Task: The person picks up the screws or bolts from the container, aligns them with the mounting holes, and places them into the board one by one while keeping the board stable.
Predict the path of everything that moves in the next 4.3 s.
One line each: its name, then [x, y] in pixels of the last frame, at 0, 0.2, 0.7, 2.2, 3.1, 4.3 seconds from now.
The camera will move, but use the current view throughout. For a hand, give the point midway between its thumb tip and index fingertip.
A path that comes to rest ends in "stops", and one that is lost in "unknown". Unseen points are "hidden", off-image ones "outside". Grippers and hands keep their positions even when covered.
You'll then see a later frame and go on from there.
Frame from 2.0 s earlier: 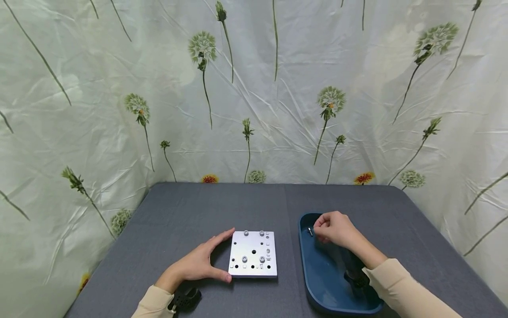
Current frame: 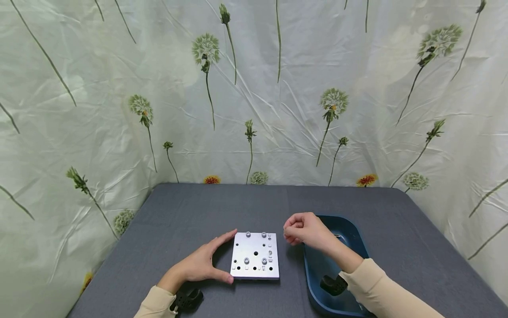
small silver screw: [284, 235] [280, 236] [272, 238] [264, 243] [263, 244] hidden
right hand: [281, 233] [278, 233] [270, 236] [261, 240] [260, 243] [260, 246]

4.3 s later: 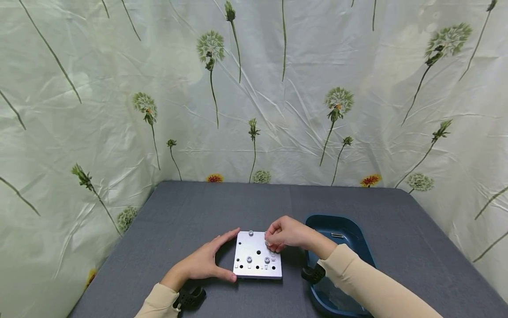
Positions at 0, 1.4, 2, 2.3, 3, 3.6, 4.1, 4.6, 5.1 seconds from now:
right hand: [263, 245] [295, 228] [317, 232] [326, 239] [336, 247] [337, 244] [336, 242] [330, 244] [329, 244]

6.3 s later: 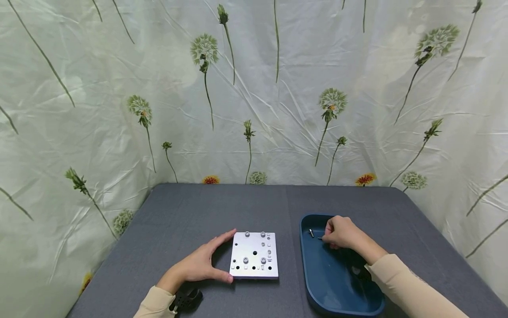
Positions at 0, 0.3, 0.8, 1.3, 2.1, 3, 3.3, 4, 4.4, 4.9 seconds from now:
slender silver screw: [320, 238] [322, 239] [318, 234] [313, 229] [297, 231] [278, 260] [274, 264] [271, 266] stops
right hand: [325, 242] [325, 240] [319, 238] [314, 232] [299, 233] [276, 258] [273, 262] [270, 267] [269, 269] [268, 271]

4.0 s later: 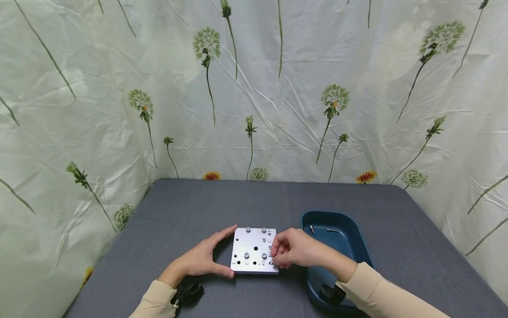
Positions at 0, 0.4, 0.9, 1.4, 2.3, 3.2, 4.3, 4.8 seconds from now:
right hand: [271, 263] [270, 265] [269, 267] [272, 260] [283, 248] [306, 227] [325, 230] [327, 233]

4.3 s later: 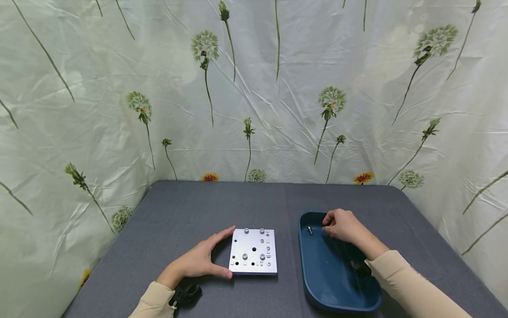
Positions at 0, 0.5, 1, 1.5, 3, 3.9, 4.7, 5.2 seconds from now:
slender silver screw: [325, 230] [325, 230] [324, 234] [322, 237] [300, 229] [282, 236] [268, 247] [261, 250]
right hand: [322, 230] [325, 233] [325, 235] [324, 237] [301, 227] [281, 235] [267, 245] [260, 248]

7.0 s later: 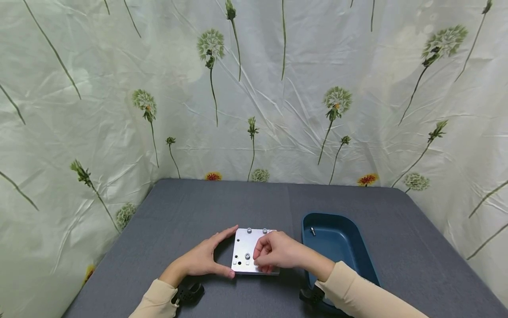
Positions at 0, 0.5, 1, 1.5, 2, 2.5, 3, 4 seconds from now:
right hand: [253, 265] [261, 255] [268, 249] [280, 241] [295, 232] [307, 227] [313, 227] [312, 233]

